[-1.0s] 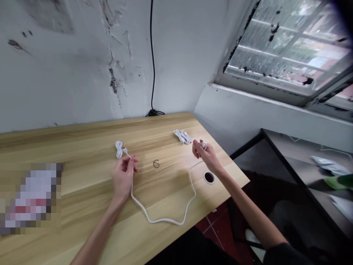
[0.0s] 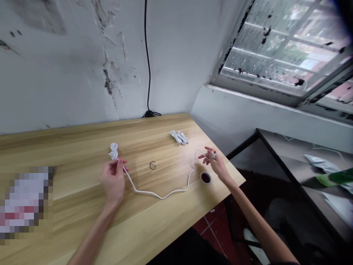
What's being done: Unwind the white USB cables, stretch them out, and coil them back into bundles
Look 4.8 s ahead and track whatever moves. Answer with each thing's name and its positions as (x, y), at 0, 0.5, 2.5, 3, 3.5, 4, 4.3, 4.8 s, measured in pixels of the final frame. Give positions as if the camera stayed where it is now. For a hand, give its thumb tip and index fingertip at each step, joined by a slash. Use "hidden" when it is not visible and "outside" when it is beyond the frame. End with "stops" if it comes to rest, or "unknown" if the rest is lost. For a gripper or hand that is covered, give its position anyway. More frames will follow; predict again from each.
white USB cable: (162, 197) (158, 203) (164, 177) (164, 174) (172, 172) (177, 178) (172, 180) (170, 165)
left hand: (123, 160)/(121, 161) (123, 161)/(122, 160) (125, 166)/(125, 166) (150, 179)/(151, 178) (154, 185)/(161, 183) (154, 195)/(165, 187) (159, 197)/(169, 192) (152, 183)/(156, 175)
right hand: (207, 151)/(203, 148) (188, 156)/(189, 161) (165, 172)/(163, 177) (166, 159)/(163, 166) (171, 157)/(174, 162) (171, 171)/(170, 172) (166, 174)/(163, 174) (161, 166)/(163, 174)

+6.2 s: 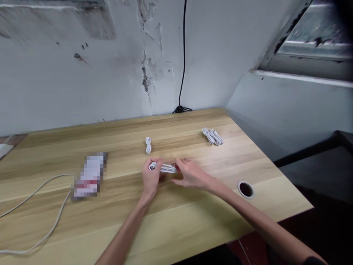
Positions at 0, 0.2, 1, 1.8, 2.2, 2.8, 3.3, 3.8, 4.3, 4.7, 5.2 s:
white USB cable: (163, 169) (160, 165) (170, 172) (167, 157) (168, 155) (161, 156) (166, 158) (163, 152) (168, 153) stops
black twist tie: (183, 163) (183, 163) (179, 154) (169, 143) (168, 143) (167, 143) (169, 142) (172, 143) (163, 151) stops
left hand: (162, 159)/(158, 166) (159, 156)/(155, 163) (174, 161)/(173, 162) (169, 146)/(168, 149) (167, 145)/(166, 152) (164, 144)/(164, 151) (167, 145)/(167, 153) (163, 143)/(159, 151) (166, 143)/(163, 152) (163, 142)/(163, 151) (166, 144)/(162, 151)
right hand: (173, 180)/(171, 169) (183, 157)/(182, 156) (183, 152)/(182, 152) (172, 144)/(173, 143) (172, 144)/(172, 143) (174, 140)/(173, 141) (175, 140)/(174, 141) (177, 138)/(176, 139) (171, 145)/(170, 145) (171, 146)/(170, 146) (171, 148)/(171, 148)

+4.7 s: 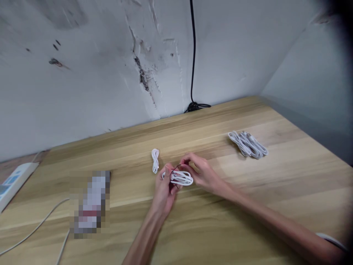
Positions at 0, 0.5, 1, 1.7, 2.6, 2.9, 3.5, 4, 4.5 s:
black twist tie: (172, 174) (172, 175) (170, 178) (169, 181) (171, 181) (172, 181) hidden hidden hidden
right hand: (184, 167)/(182, 167) (184, 170)/(183, 172) (182, 175)/(179, 176) (183, 180)/(174, 178) (184, 186)/(174, 175) (177, 190)/(176, 175) (180, 177)/(178, 172) (184, 171)/(179, 171) (186, 170)/(177, 169)

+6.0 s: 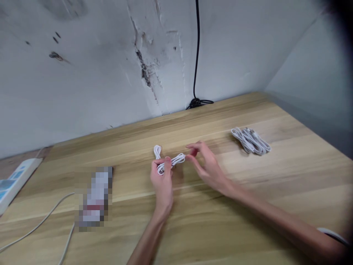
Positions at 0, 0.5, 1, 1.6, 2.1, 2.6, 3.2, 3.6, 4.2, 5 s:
white USB cable: (171, 163) (172, 163) (173, 163) (179, 163) (180, 162) (181, 161) (180, 161) (180, 161) (181, 161) (194, 175)
black twist tie: (172, 163) (173, 164) (174, 164) (177, 163) (178, 162) (179, 161) (179, 161) (180, 161) (186, 167) (194, 176)
left hand: (169, 160)/(167, 165) (172, 158)/(168, 164) (173, 158)/(169, 164) (177, 161)/(174, 164) (178, 162)/(175, 162) (180, 162)/(179, 155) (180, 162)/(178, 159) (179, 161)/(177, 161) (182, 162)/(181, 163) (195, 184)/(195, 177)
right hand: (190, 157)/(187, 149) (204, 140)/(202, 138) (196, 146)/(193, 141) (179, 170)/(181, 165) (181, 166)/(183, 162) (183, 165)/(183, 163) (183, 162)/(181, 163) (183, 159)/(183, 164) (184, 159)/(183, 163) (200, 176)/(196, 176)

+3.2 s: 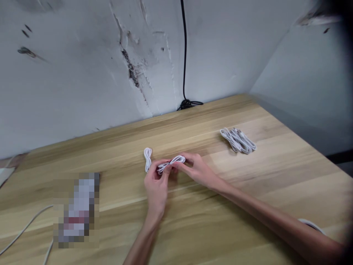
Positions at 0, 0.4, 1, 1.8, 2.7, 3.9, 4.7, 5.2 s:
white USB cable: (171, 163) (171, 164) (173, 163) (184, 174) (170, 162) (154, 154) stops
black twist tie: (170, 163) (171, 164) (176, 169) (185, 175) (170, 160) (154, 155) stops
white USB cable: (233, 141) (233, 141) (233, 141) (233, 141) (233, 141) (231, 138) (210, 155) (196, 173)
left hand: (170, 165)/(169, 162) (169, 164)/(168, 164) (173, 165)/(172, 166) (186, 187)/(186, 180) (165, 176)/(170, 172) (165, 174)/(163, 181) (172, 176)/(168, 183) (198, 183)/(192, 177)
right hand: (173, 165)/(171, 166) (174, 162)/(173, 167) (174, 162)/(174, 165) (190, 179)/(186, 179) (197, 164)/(192, 159) (234, 144)/(238, 141) (225, 169)/(223, 172) (209, 184)/(209, 188)

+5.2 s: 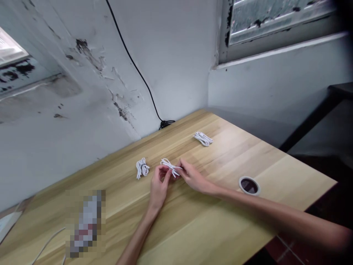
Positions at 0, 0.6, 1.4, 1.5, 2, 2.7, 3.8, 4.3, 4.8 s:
white USB cable: (171, 167) (170, 169) (171, 170) (170, 171) (172, 171) (173, 166) (174, 184) stops
left hand: (171, 171)/(168, 170) (169, 173)/(168, 172) (169, 172)/(168, 172) (169, 172)/(168, 173) (171, 173)/(170, 174) (168, 177)/(168, 177) unknown
right hand: (176, 169)/(178, 173) (176, 172)/(177, 175) (176, 170)/(178, 174) (175, 170)/(177, 171) (175, 179)/(175, 177) (182, 168)/(181, 169) (175, 197)/(172, 196) (173, 196)/(171, 197) (171, 193)/(173, 190)

